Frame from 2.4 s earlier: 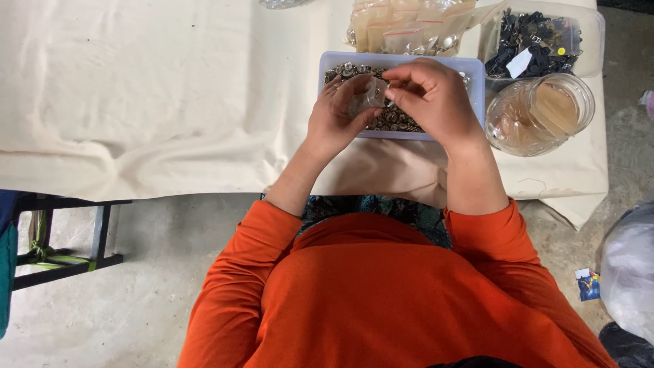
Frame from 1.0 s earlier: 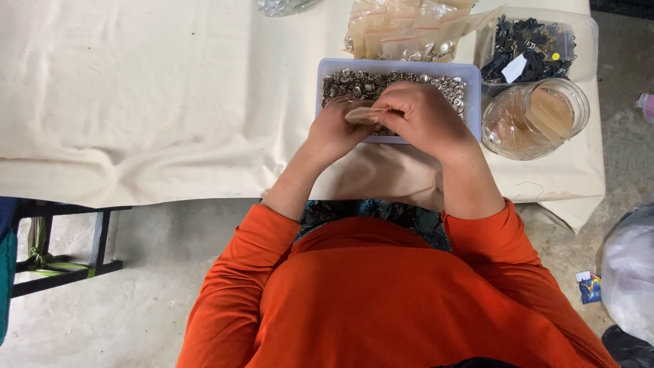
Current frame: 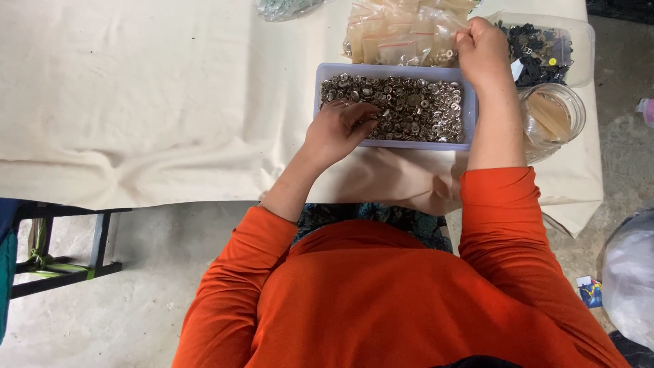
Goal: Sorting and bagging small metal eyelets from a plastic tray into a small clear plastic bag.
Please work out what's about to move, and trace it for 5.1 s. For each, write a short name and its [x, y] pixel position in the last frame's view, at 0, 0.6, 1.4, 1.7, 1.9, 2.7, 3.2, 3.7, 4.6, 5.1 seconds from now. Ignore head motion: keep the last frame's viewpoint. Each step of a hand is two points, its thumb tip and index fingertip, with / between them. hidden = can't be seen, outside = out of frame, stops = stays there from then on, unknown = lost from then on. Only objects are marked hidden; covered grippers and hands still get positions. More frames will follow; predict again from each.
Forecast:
small zip bag filled with eyelets: [434, 33] [422, 45] [425, 46] [435, 45] [426, 49] stops
small clear zip bag: hidden hidden hidden hidden hidden hidden hidden hidden [367, 99] [353, 92]
small clear zip bag: hidden hidden hidden hidden hidden hidden hidden hidden [491, 160] [476, 160]
left hand: [374, 122]/[375, 112] [375, 121]/[376, 110] [374, 121]/[376, 109] [373, 121]/[375, 110] [374, 122]/[376, 109] [373, 120]/[375, 109] [371, 122]/[374, 112] [371, 121]/[376, 111] [367, 89]/[379, 94] [351, 86]/[348, 102]
right hand: [462, 35]/[461, 45] [443, 61]/[457, 59] [452, 30]/[456, 39] [463, 35]/[462, 36] [467, 35]/[467, 20] [413, 42]/[420, 37] [574, 80]/[573, 83] [550, 117]/[549, 118] [388, 133]/[387, 122] [453, 183]/[473, 157]

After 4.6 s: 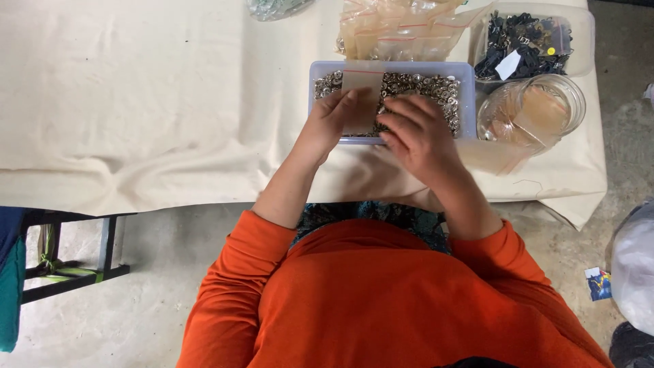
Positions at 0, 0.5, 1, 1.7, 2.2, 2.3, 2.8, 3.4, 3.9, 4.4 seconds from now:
small clear zip bag: [361, 97] [346, 90] [343, 94] [351, 98] [372, 112] [366, 121] [369, 144] [361, 156] [345, 153] [347, 83]
small clear zip bag: [488, 155] [475, 155] [478, 157] [525, 106] [534, 89] stops
left hand: [360, 87]/[373, 91] [343, 85]/[341, 101] [344, 90]/[346, 103] [357, 102]/[361, 95] [374, 115]/[378, 112] [375, 123]/[383, 117] [377, 156]/[390, 136] [362, 174]/[373, 146] [361, 167]/[371, 142] [361, 96]/[349, 62]
right hand: [383, 131]/[381, 121] [453, 178]/[472, 152] [495, 177]/[485, 175] [519, 115]/[532, 112] [393, 133]/[392, 118] [382, 132]/[377, 120] [369, 158]/[368, 151] [374, 170]/[357, 157] [390, 144]/[379, 132] [436, 93]/[426, 81]

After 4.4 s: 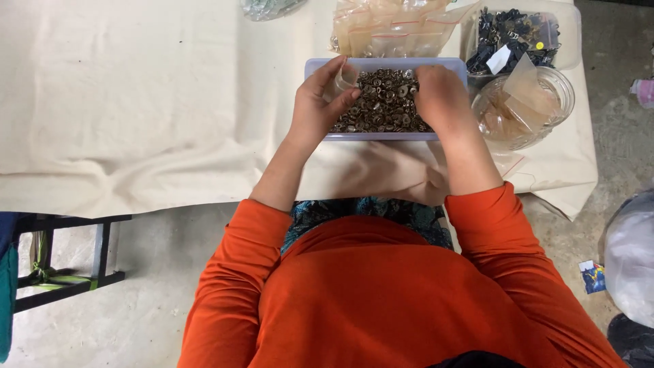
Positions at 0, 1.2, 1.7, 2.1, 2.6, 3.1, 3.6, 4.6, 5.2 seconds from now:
small clear zip bag: [343, 80] [349, 92] [351, 92] stops
left hand: [357, 93]/[344, 59] [365, 110]/[355, 75] stops
right hand: [430, 89]/[420, 78] [391, 87]/[388, 78] [376, 85]/[369, 79] [371, 92]/[365, 80] [398, 89]/[391, 80] [403, 91]/[400, 86] [387, 83]/[382, 75] [379, 79]/[375, 78] [393, 118]/[395, 113]

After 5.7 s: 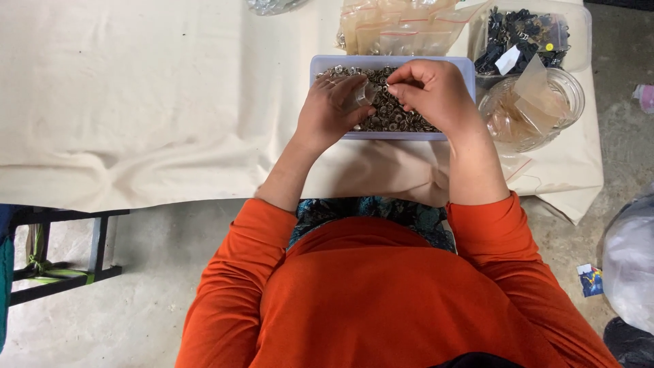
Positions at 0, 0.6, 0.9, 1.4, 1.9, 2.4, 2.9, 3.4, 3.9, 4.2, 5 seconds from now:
right hand: [391, 88]/[388, 85] [372, 89]/[366, 81] [376, 85]/[372, 80] [382, 113]/[382, 102] [397, 94]/[394, 87] [404, 82]/[400, 78] [384, 85]/[378, 80] [380, 87]/[378, 82] [383, 85]/[381, 81] [387, 89]/[380, 85] [377, 91]/[373, 81]

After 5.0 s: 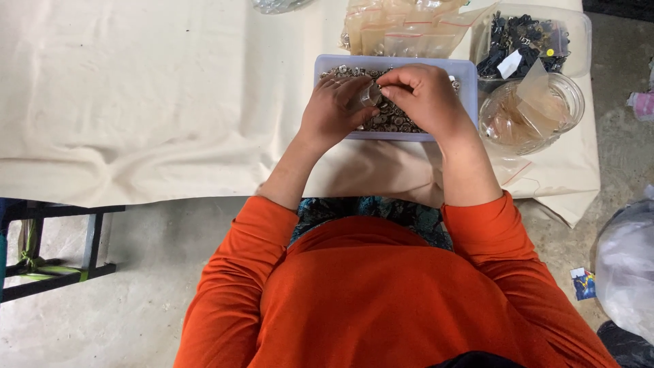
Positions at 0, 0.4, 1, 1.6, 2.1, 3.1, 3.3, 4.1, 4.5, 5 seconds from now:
right hand: [383, 91]/[378, 81] [383, 92]/[380, 84] [380, 95]/[377, 80] [400, 128]/[409, 105] [401, 91]/[400, 87] [384, 94]/[381, 91] [383, 98]/[381, 96] [385, 93]/[380, 91] [386, 88]/[377, 82] [416, 95]/[416, 81]

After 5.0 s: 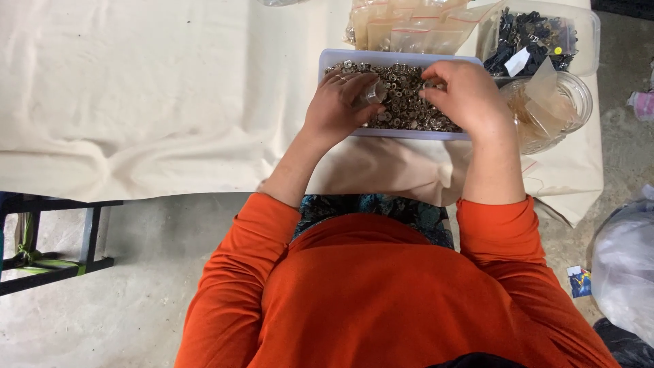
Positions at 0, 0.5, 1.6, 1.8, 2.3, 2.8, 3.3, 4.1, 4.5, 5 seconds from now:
right hand: [422, 92]/[423, 77] [411, 99]/[405, 93] [394, 86]/[389, 81] [389, 90]/[380, 80] [395, 118]/[393, 102] [411, 86]/[402, 84] [392, 92]/[387, 86] [390, 89]/[387, 80] [396, 108]/[391, 105] [399, 84]/[396, 81]

